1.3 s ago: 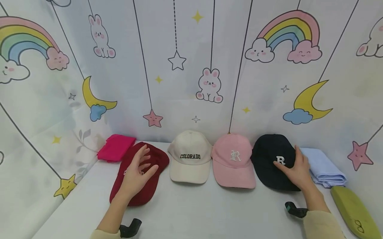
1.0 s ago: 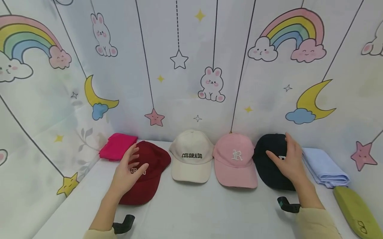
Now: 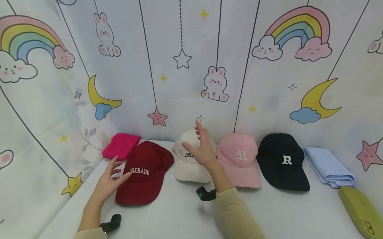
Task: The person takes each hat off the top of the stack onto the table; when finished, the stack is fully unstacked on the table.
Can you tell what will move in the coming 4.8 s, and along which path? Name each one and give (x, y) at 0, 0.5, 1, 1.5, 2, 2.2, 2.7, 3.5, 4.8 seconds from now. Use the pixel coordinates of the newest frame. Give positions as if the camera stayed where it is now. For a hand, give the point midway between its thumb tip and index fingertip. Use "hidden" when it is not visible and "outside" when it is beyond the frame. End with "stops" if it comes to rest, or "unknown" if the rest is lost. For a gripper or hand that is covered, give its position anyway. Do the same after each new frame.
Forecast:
dark red Colorado baseball cap: (144, 172) (144, 172) (143, 172) (142, 171) (142, 166) (142, 162) (147, 157) (149, 158) (150, 157)
left hand: (124, 165) (123, 170) (125, 174) (125, 174) (127, 169) (128, 164) (132, 159) (136, 161) (131, 160)
right hand: (190, 132) (166, 145) (158, 160) (153, 162) (152, 157) (153, 154) (158, 150) (161, 155) (160, 151)

